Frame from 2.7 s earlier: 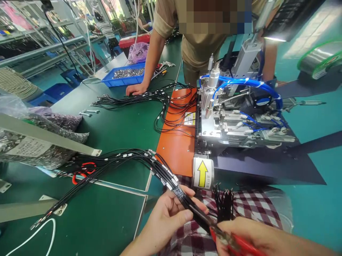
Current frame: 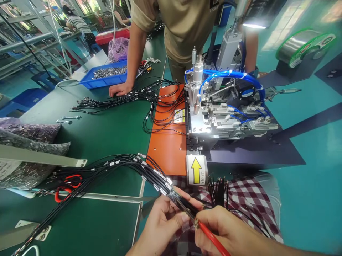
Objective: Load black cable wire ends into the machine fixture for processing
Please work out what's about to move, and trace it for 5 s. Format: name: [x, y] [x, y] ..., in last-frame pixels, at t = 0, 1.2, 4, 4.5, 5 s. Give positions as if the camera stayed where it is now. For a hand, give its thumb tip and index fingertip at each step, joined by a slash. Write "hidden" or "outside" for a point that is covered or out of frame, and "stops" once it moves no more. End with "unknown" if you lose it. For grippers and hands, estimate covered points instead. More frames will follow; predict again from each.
bundle of black cables with white labels: [147, 169] [151, 171] [159, 169] [162, 172] [118, 176]
red-handled snips: [202, 228] [249, 168] [246, 153] stops
left hand: [193, 214]/[189, 200] [173, 196]/[187, 189] [143, 189]/[139, 181] [137, 188]/[137, 190] unknown
right hand: [193, 244]/[211, 250] [242, 172]/[249, 175] unknown

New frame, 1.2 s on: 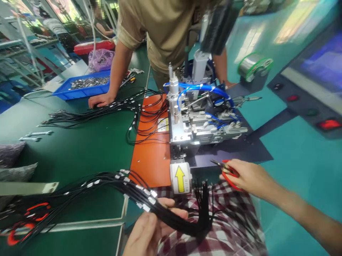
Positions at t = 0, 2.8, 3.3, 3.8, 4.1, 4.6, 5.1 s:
bundle of black cables with white labels: [131, 188] [142, 184] [143, 187] [92, 200] [93, 112] [81, 129] [43, 120]
red-handled snips: [227, 171] [224, 157] stops
left hand: [154, 212]/[170, 202] [124, 209]/[120, 200] [117, 209]/[118, 211] unknown

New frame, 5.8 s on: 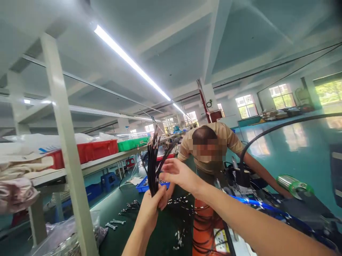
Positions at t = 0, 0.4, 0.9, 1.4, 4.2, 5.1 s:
bundle of black cables with white labels: [163, 199] [164, 204] [165, 201] [170, 202] hidden [175, 232]
left hand: [168, 185]/[164, 200] [154, 180]/[161, 190] [147, 179]/[153, 179] [152, 177]/[158, 176] unknown

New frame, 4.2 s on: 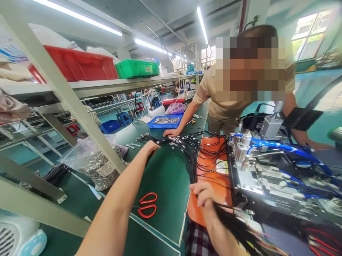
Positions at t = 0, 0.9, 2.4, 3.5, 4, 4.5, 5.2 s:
bundle of black cables with white labels: hidden [181, 157] [179, 154] [181, 148] stops
red-handled scissors: [146, 206] [117, 191] [126, 187] hidden hidden hidden hidden
single black cable: hidden hidden hidden hidden hidden [233, 178] [213, 176]

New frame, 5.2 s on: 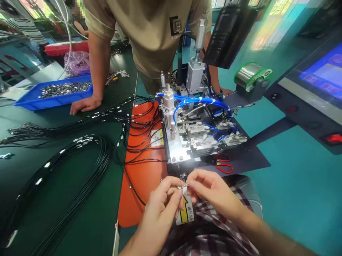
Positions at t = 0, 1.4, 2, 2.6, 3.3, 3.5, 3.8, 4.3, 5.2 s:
single black cable: [130, 181] [136, 172] [139, 172] [141, 172] [142, 171] [142, 170] [142, 170] [140, 171] [139, 174]
left hand: [182, 190]/[186, 187] [186, 177]/[183, 184] [186, 179]/[185, 187] [192, 184]/[189, 192] [192, 185]/[189, 189] [191, 186]/[189, 191] [191, 186]/[189, 189] [189, 181]/[186, 186] [188, 185]/[185, 191]
right hand: [187, 181]/[188, 188] [184, 182]/[187, 192] [188, 175]/[190, 183] [188, 177]/[191, 185] [194, 177]/[192, 185] [192, 180]/[192, 186] [192, 180]/[191, 186] [190, 181]/[191, 187] [190, 185]/[193, 191]

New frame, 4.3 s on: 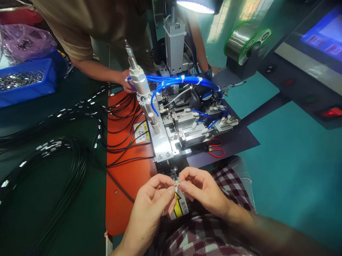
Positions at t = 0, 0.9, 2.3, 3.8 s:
single black cable: [115, 181] [115, 185] [117, 188] [117, 189]
left hand: [177, 183]/[175, 186] [177, 186]/[175, 191] [182, 187]/[178, 190] [181, 187]/[178, 190]
right hand: [178, 182]/[180, 186] [179, 185]/[183, 190] [189, 183]/[189, 187] [181, 185]/[181, 189]

